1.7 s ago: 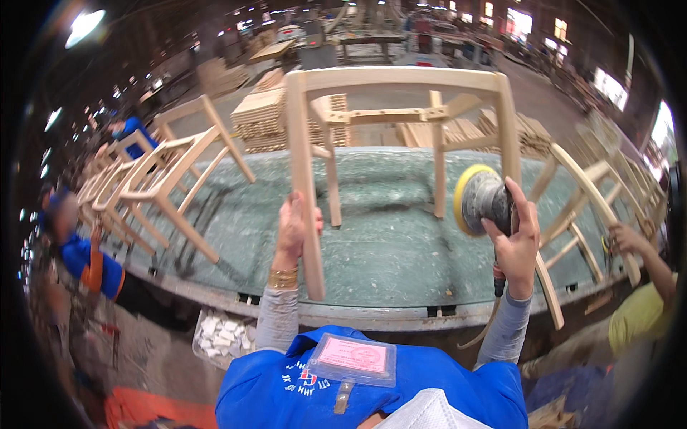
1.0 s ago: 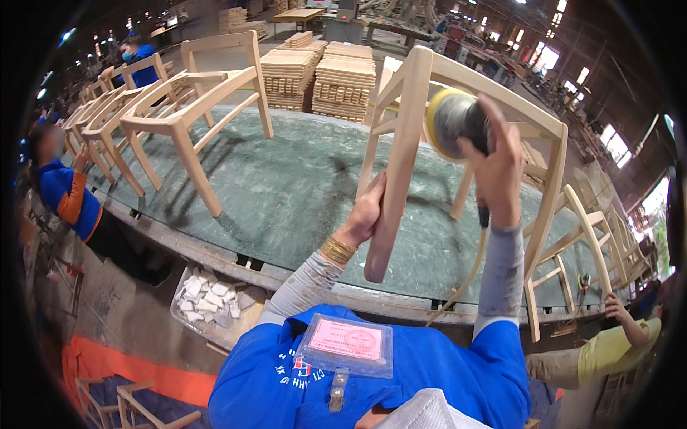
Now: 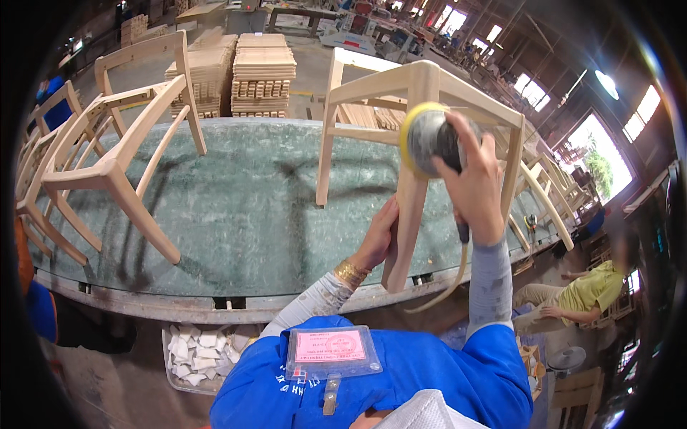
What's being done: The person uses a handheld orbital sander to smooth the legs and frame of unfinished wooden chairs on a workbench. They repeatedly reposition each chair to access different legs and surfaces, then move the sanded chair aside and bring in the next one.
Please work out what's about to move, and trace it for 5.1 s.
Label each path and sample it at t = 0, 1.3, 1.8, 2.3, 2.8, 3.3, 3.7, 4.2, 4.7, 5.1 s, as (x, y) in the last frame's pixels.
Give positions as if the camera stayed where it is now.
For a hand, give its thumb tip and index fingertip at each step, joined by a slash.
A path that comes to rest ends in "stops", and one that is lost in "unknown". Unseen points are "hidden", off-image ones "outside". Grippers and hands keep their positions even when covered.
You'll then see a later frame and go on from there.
orbital sander with yellow pad: (435, 140) (455, 38) (437, 113) (440, 109) (421, 121) (465, 252) (435, 271) (420, 300) (300, 251) (308, 256)
unfinished wooden chair frame: (408, 129) (409, 127) (408, 127) (418, 132) (428, 132) (433, 139) (436, 141) (445, 147) (429, 131) (418, 135)
left hand: (396, 200)/(406, 190) (401, 208)/(410, 197) (399, 193)/(414, 184) (394, 186)/(408, 179) (396, 181)/(411, 178) (397, 150)/(409, 165) (398, 154)/(409, 166) (420, 161)/(415, 162) (406, 149)/(427, 162) (412, 175)/(428, 180)
right hand: (444, 150)/(455, 104) (464, 47)/(473, 9) (446, 133)/(449, 90) (441, 122)/(456, 86) (437, 129)/(435, 88) (453, 266)/(484, 236) (418, 286)/(444, 260) (409, 307)/(431, 287) (306, 272)/(314, 254) (471, 253)/(480, 247)

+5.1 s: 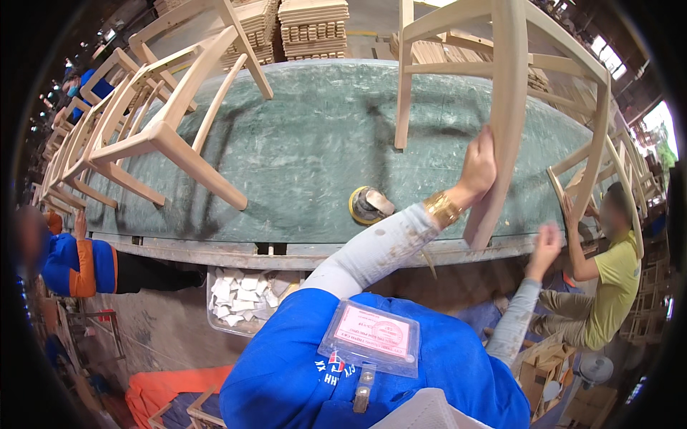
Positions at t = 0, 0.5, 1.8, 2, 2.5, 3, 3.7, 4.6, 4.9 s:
orbital sander with yellow pad: (370, 205) (370, 205) (371, 202) (374, 205) (525, 136) (512, 78) (507, 76) (451, 169) (359, 192)
unfinished wooden chair frame: (494, 80) (518, 104) (489, 69) (485, 67) (479, 52) (464, 48) (458, 47) (474, 47) (489, 54)
left hand: (487, 127)/(506, 134) (479, 229)/(472, 196) (412, 120)/(395, 114) (419, 118)/(403, 112) (407, 137)/(390, 121) (389, 123)/(363, 104) (387, 138)/(365, 106) (402, 119)/(379, 100) (418, 120)/(404, 112)
right hand: (542, 224)/(552, 219) (572, 195)/(577, 197) (361, 212)/(360, 185) (375, 211)/(371, 189) (522, 143)/(539, 134) (515, 89)/(517, 75) (506, 85)/(509, 71) (454, 182)/(458, 159) (361, 202)/(348, 181)

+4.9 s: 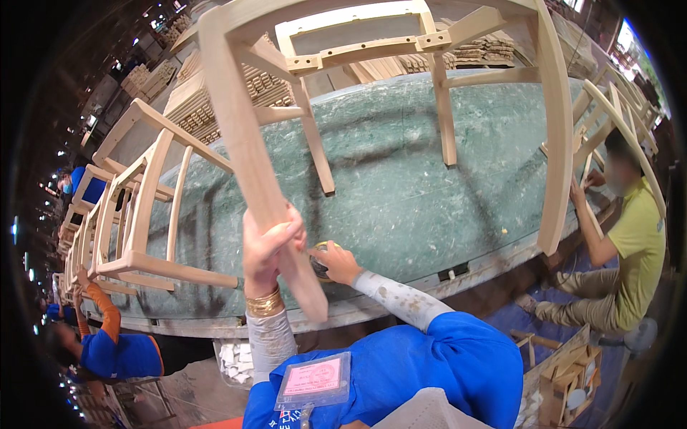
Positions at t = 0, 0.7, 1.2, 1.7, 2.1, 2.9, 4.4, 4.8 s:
orbital sander with yellow pad: (323, 258) (492, 138) (474, 77) (474, 76) (472, 77) (314, 257) (455, 157) (455, 143)
unfinished wooden chair frame: (376, 80) (382, 89) (377, 76) (378, 74) (378, 74) (386, 97) stops
left hand: (296, 225)/(290, 212) (266, 280)/(254, 246) (253, 259)/(239, 228) (249, 257)/(236, 226) (252, 254)/(238, 222) (261, 215)/(262, 200) (241, 170)/(250, 163) (239, 169)/(247, 154)
right hand: (330, 264)/(311, 250) (494, 150)/(507, 130) (485, 96)/(478, 78) (484, 93)/(475, 73) (480, 93)/(471, 76) (309, 259)/(298, 244) (454, 164)/(466, 145) (453, 154)/(463, 134)

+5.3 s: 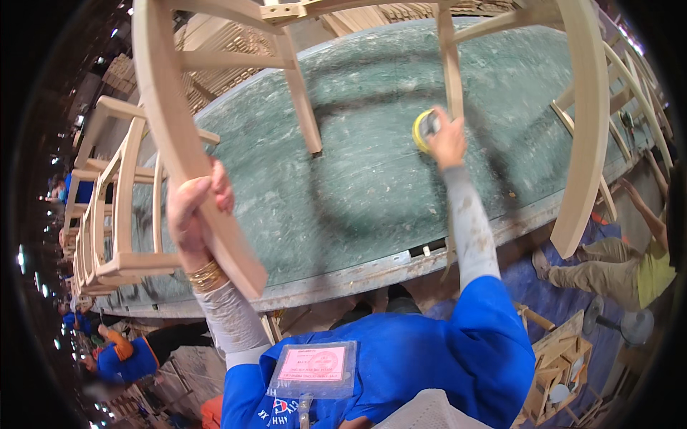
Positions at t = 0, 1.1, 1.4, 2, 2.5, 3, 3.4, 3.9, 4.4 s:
orbital sander with yellow pad: (429, 131) (257, 243) (257, 243) (250, 241) (230, 255) (202, 274) (202, 274) (252, 239) (256, 236)
unfinished wooden chair frame: (365, 48) (365, 83) (416, 56) (412, 61) stops
unfinished wooden chair frame: (131, 198) (131, 198) (131, 198) (137, 206) (160, 232) (147, 206) (131, 168) (125, 169) (126, 178)
left hand: (200, 179)/(213, 160) (352, 261)/(329, 238) (379, 218)/(370, 193) (190, 245)/(184, 245) (222, 310)/(218, 304) (148, 329)/(158, 321) (96, 284)/(109, 280) (91, 274)/(104, 271) (92, 284)/(106, 277)
right hand: (431, 135)/(432, 109) (571, 171)/(586, 168) (548, 145)/(562, 140) (266, 237)/(267, 230) (199, 174)/(189, 191) (143, 219)/(144, 217) (226, 228)/(226, 206) (279, 218)/(268, 200) (275, 221)/(268, 201)

